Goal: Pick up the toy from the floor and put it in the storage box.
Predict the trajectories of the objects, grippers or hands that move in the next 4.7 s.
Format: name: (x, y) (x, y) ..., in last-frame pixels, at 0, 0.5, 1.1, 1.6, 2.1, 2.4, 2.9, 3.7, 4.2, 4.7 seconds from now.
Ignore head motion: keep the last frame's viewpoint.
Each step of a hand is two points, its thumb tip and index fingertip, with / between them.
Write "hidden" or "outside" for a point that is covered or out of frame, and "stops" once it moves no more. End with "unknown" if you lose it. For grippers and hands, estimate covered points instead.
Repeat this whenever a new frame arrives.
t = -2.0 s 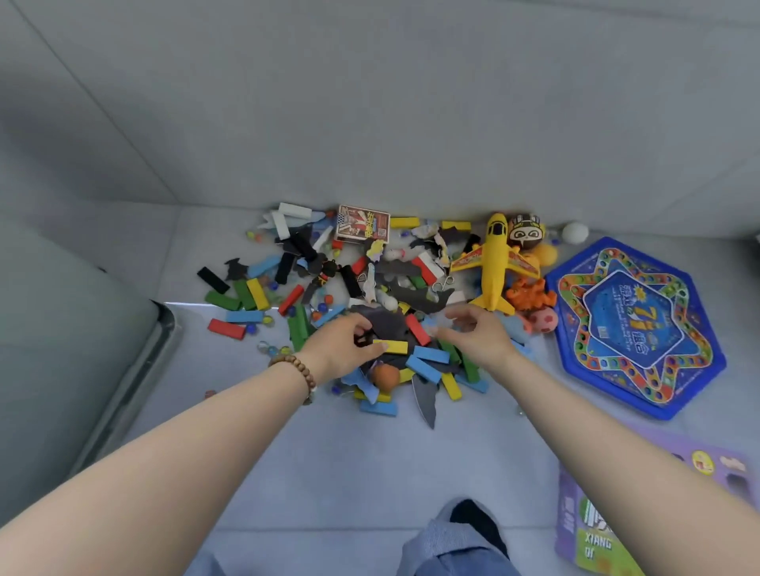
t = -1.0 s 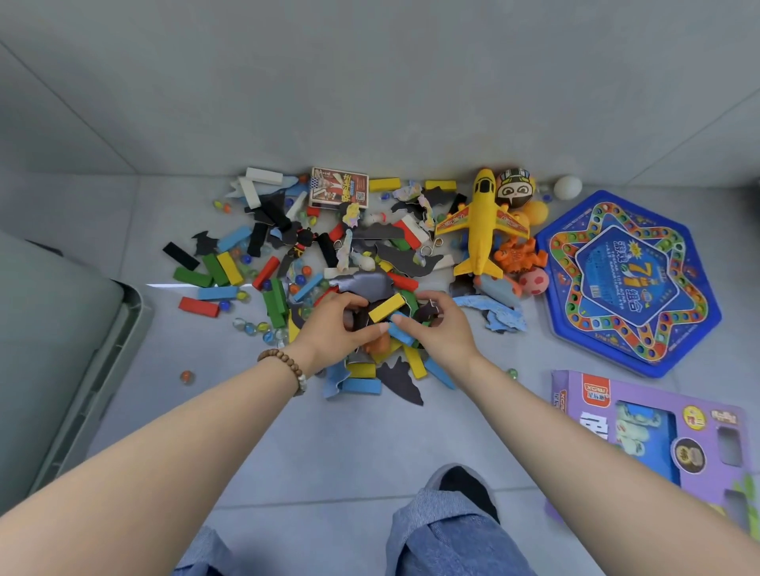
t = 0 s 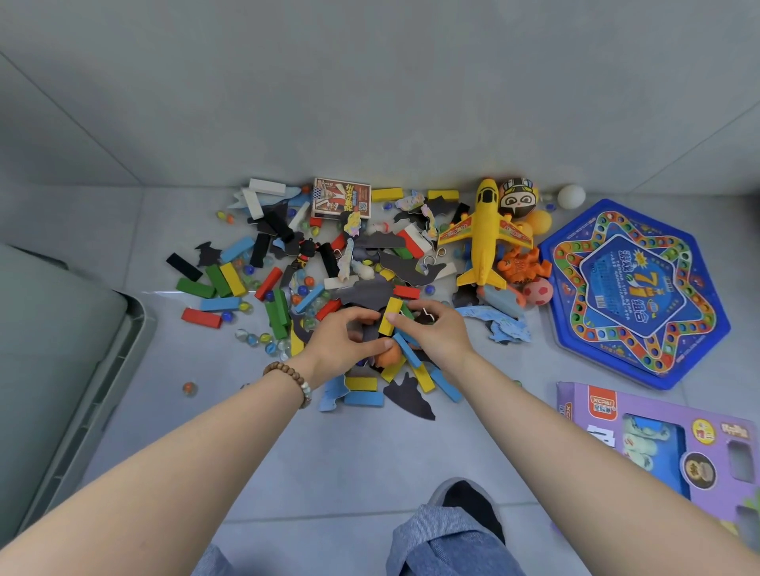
bunch of blocks and dark cutouts: (386, 318) (380, 312) (381, 314) (379, 311) (370, 245) outside outside hidden hidden hidden
left hand: (392, 337)/(382, 311) (364, 312)/(352, 279) (361, 303)/(347, 302) (367, 304)/(358, 295) (357, 236)/(349, 229) outside unknown
right hand: (387, 312)/(402, 305) (384, 315)/(404, 303) (389, 307)/(418, 300) (381, 300)/(399, 295) (372, 234)/(392, 225) outside unknown

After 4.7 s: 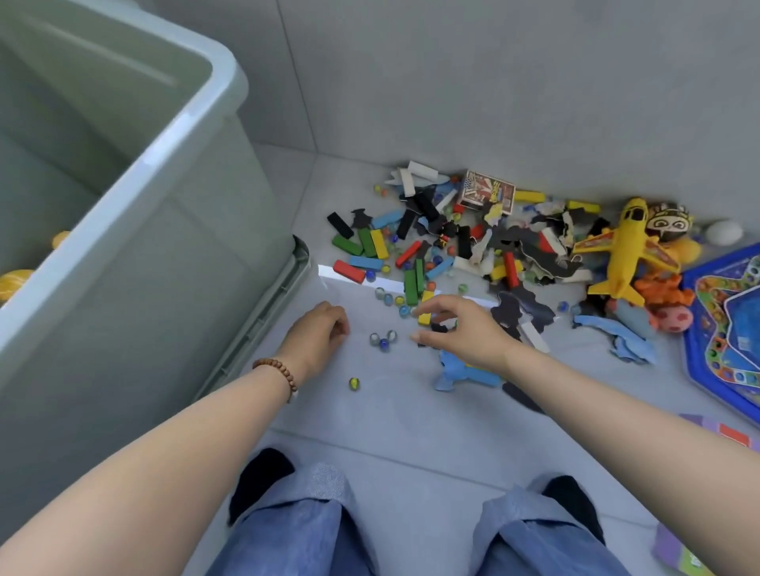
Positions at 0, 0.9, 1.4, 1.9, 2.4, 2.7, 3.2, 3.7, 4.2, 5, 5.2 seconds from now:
handful of marbles with a yellow one: hidden (320, 340) (337, 344) (376, 332) (386, 330) (405, 330) (390, 322) (395, 321) (377, 321) (352, 313) (333, 319)
left hand: (339, 335)/(346, 331) (331, 338)/(323, 335) (334, 327)/(351, 330) (378, 304)/(389, 316) (402, 301)/(411, 315) (403, 292)/(429, 309) (395, 296)/(408, 306) (394, 288)/(412, 301) (378, 287)/(391, 304) (346, 278)/(360, 297) (328, 282)/(340, 302)
right hand: (411, 332)/(413, 312) (372, 346)/(372, 324) (384, 335)/(381, 327) (440, 295)/(440, 285) (455, 322)/(454, 314) (416, 304)/(421, 292) (443, 301)/(440, 292) (431, 281)/(433, 271) (448, 280)/(450, 273) (381, 299)/(384, 281) (377, 296)/(377, 277)

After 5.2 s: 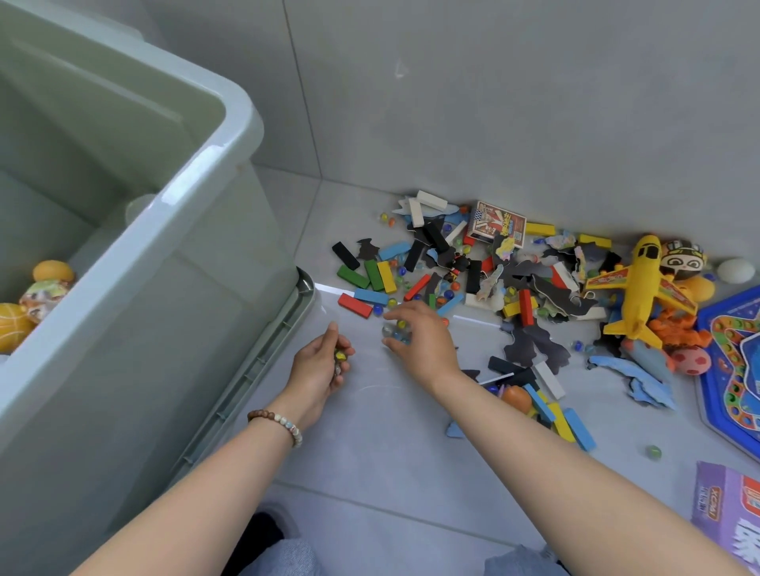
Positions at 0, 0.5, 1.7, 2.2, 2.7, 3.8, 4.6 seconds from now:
handful of marbles with a yellow one: (340, 360) (326, 362) (356, 379) (355, 407) (351, 401) (355, 384) (343, 387)
handful of clear, blue and orange marbles: (397, 330) (395, 331) (445, 361) (497, 487) (476, 442) (499, 328) (467, 340)
left hand: (335, 319)/(348, 342) (321, 322)/(334, 345) (359, 339)/(368, 363) (359, 365)/(365, 391) (351, 360)/(361, 384) (357, 345)/(367, 371) (345, 348)/(355, 372)
right hand: (386, 334)/(385, 313) (388, 330)/(387, 323) (419, 342)/(419, 332) (453, 496)/(469, 470) (456, 402)/(462, 429) (484, 300)/(480, 319) (456, 295)/(454, 331)

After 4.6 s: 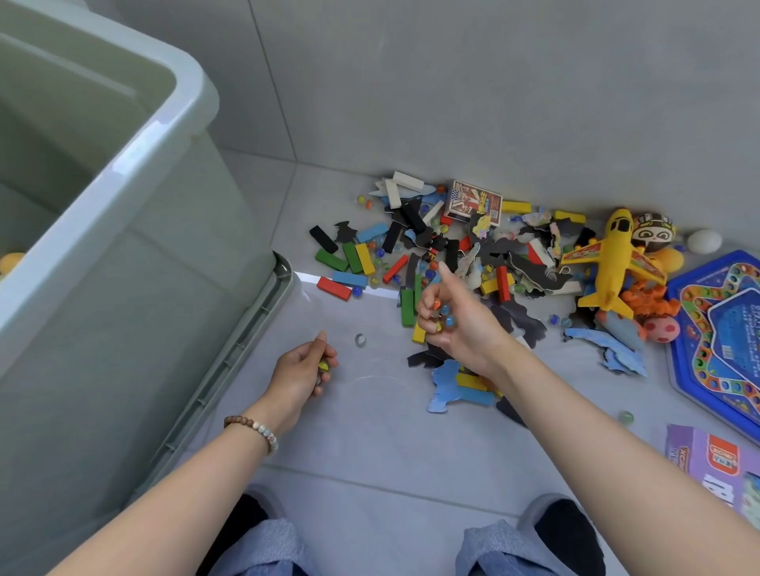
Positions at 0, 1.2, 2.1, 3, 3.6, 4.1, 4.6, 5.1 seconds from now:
handful of marbles with a yellow one: (323, 368) (182, 320) outside hidden hidden hidden hidden hidden
handful of clear, blue and orange marbles: (442, 315) (415, 198) hidden hidden hidden hidden hidden hidden
handful of dark blue and orange marbles: hidden hidden hidden hidden (355, 294) (349, 319) (354, 289) (352, 281)
left hand: (324, 330)/(334, 353) (212, 207)/(212, 298) outside (357, 202)/(341, 156) (361, 300)/(361, 285) (359, 317)/(363, 304) (380, 276)/(371, 271) (373, 271)/(368, 271)
right hand: (431, 272)/(429, 307) (367, 140)/(347, 162) (18, 273)/(49, 270) (510, 212)/(514, 176) (447, 287)/(447, 272) (415, 294)/(422, 289) (421, 280)/(428, 280) (394, 275)/(399, 265)

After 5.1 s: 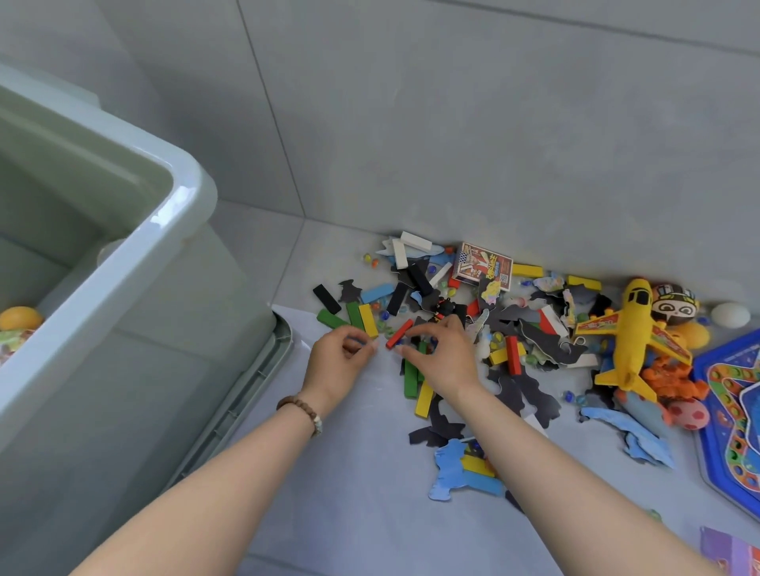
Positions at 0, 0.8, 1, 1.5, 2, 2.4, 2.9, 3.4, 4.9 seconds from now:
handful of dark blue and orange marbles: (353, 347) (363, 351) (364, 372) (365, 378) (362, 381) (367, 370) (360, 377) (358, 377) (333, 359)
left hand: (375, 337)/(370, 337) (362, 324)/(380, 332) (368, 345)/(382, 350) (372, 348)/(386, 353) (370, 355)/(384, 359) (370, 342)/(392, 347) (366, 339)/(374, 364) (362, 344)/(381, 346) (329, 321)/(340, 339)
right hand: (397, 343)/(403, 331) (439, 315)/(437, 311) (440, 329)/(440, 323) (419, 331)/(423, 322) (414, 347)/(416, 339) (403, 334)/(404, 325) (402, 373)/(402, 359) (416, 359)/(415, 354) (390, 331)/(388, 324)

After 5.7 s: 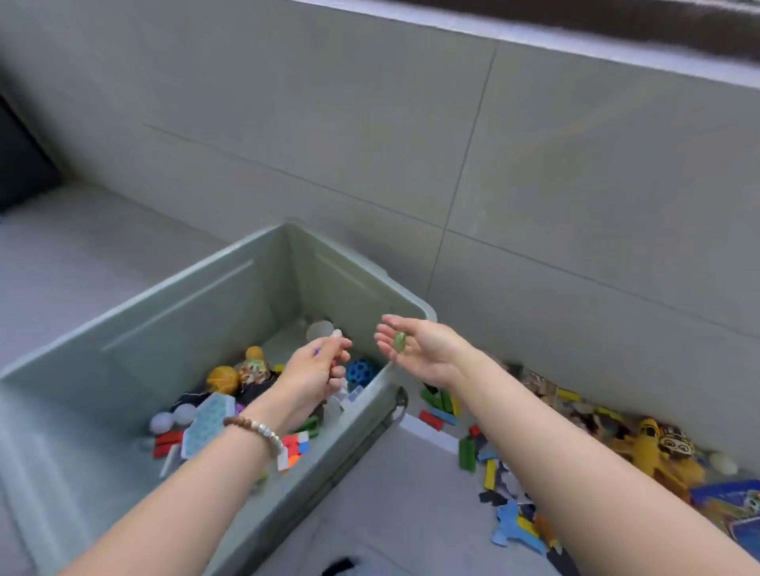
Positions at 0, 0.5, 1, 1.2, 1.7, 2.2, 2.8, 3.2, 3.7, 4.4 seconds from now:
green wooden blocks: (468, 453) (468, 453) (468, 453) (468, 453) (468, 449) (463, 452) (461, 449) (438, 434) stops
light blue wooden block: (489, 455) (489, 455) (489, 455) (489, 455) (489, 455) (485, 456) (492, 432) (452, 445) stops
red wooden block: (476, 430) (476, 430) (476, 430) (476, 430) (476, 430) (476, 430) (476, 430) (476, 430) (490, 439) (500, 443)
left hand: (343, 334)/(352, 348) (223, 367)/(216, 351) (482, 342)/(482, 317) (483, 389)/(477, 366) (485, 457)/(465, 440) (474, 452)/(465, 451) (470, 434)/(476, 436) (458, 425)/(458, 430) (469, 437)/(458, 430) (469, 440)/(455, 434)
right hand: (385, 327)/(378, 325) (334, 342)/(347, 330) (552, 379)/(565, 347) (567, 419)/(578, 391) (504, 454)/(505, 442) (494, 452)/(494, 450) (501, 433)/(498, 442) (496, 430)/(496, 425) (488, 444)/(492, 434) (493, 448)/(501, 440)

